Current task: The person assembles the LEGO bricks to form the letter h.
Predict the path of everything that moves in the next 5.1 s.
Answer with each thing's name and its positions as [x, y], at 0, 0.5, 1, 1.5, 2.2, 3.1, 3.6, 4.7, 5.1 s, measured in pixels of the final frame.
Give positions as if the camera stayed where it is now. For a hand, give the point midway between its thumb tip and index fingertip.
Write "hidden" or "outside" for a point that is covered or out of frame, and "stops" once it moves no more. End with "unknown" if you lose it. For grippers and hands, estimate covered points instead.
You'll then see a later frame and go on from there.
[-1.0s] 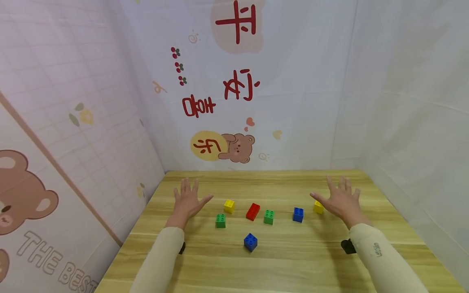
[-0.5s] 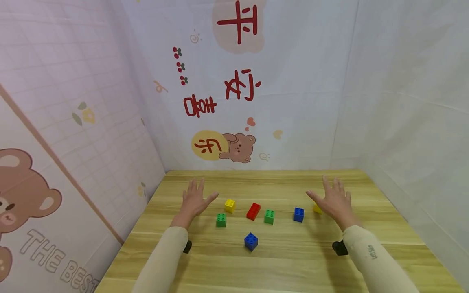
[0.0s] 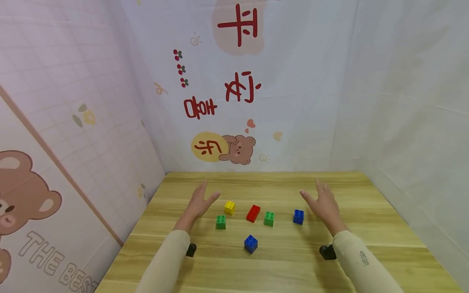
green square brick: [221, 221] [221, 221] [221, 221] [221, 221] [221, 221] [221, 222] [221, 222] [220, 217] [224, 212]
blue square brick: [251, 243] [251, 243] [251, 243] [251, 243] [251, 243] [251, 241] [249, 236] [242, 229] [242, 230]
right hand: [311, 186] [303, 194] [291, 203] [274, 212] [256, 229] [252, 242] [251, 239] [244, 230] [244, 231]

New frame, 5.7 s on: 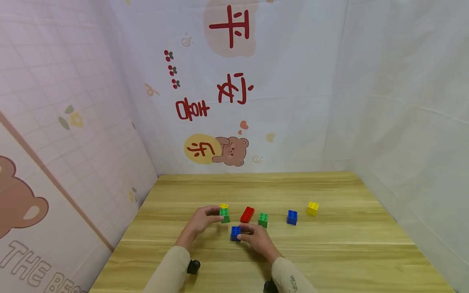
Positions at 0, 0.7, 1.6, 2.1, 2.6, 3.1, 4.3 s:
green square brick: [224, 215] [234, 222] [235, 225] stops
left hand: [222, 215] [232, 223] [235, 225] stops

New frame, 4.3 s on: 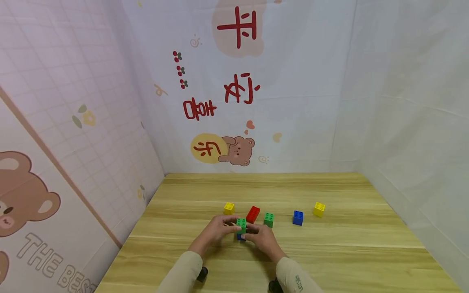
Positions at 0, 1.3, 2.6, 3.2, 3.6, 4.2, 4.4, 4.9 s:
green square brick: [241, 225] [241, 225] [219, 221] stops
blue square brick: [240, 237] [240, 236] [220, 232] stops
left hand: [241, 226] [240, 226] [217, 221] [223, 204] [239, 196] [259, 199] [262, 203] [267, 216]
right hand: [243, 233] [244, 233] [268, 215] [291, 206] [298, 203] [304, 207] [305, 210] [306, 214]

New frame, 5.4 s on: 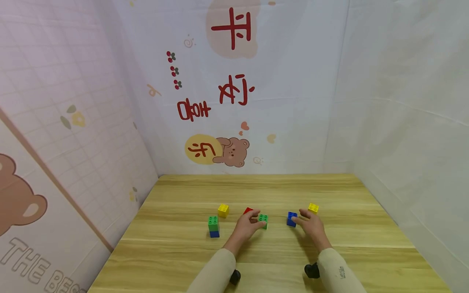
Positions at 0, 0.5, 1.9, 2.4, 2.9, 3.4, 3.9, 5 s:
green square brick: [263, 221] [263, 221] [270, 227] [270, 228] [270, 226] [271, 227] [272, 230] [272, 231]
blue square brick: [292, 219] [292, 218] [292, 217] [285, 215] [279, 213] [275, 216] [272, 219] [272, 220]
left hand: [263, 218] [263, 220] [270, 229] stops
right hand: [297, 216] [296, 218] [295, 218] [286, 215] [281, 214] [276, 216] [273, 219] [272, 222]

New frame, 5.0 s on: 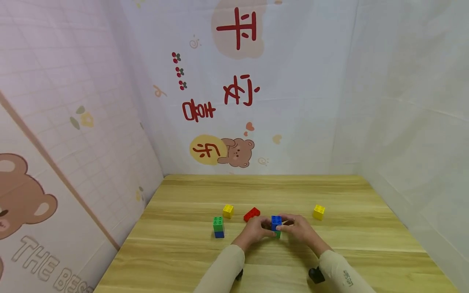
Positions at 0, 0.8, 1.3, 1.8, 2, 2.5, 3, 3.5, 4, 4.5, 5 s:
left hand: [277, 233] [276, 231] [275, 226] [267, 214] [263, 209] [246, 197] [229, 195] [218, 201] [210, 212] [212, 219] [214, 223]
right hand: [277, 224] [278, 222] [280, 217] [283, 211] [282, 209] [278, 203] [270, 196] [253, 197] [247, 211] [249, 216] [252, 213]

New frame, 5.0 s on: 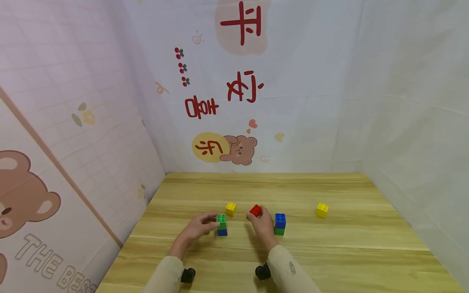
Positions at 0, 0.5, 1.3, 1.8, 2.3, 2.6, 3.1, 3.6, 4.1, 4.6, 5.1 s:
green square brick: [221, 221] [221, 221] [221, 221] [222, 221] [222, 221] [224, 220] [231, 219] [242, 217] [254, 218] [260, 218] [265, 219]
blue square brick: [222, 232] [222, 231] [222, 232] [223, 232] [223, 232] [224, 231] [232, 230] [242, 228] [254, 228] [260, 230] [264, 230]
long red brick: [255, 211] [253, 209] [253, 209] [253, 212] [252, 212] [249, 207] [249, 195] [266, 186] [276, 190] [279, 196] [279, 199]
left hand: [218, 221] [218, 222] [219, 223] [219, 223] [220, 221] [221, 221] [229, 219] [239, 217] [252, 217] [260, 218] [264, 218]
right hand: [255, 212] [253, 212] [253, 216] [254, 220] [253, 220] [250, 214] [251, 200] [270, 190] [279, 193] [283, 199] [283, 203]

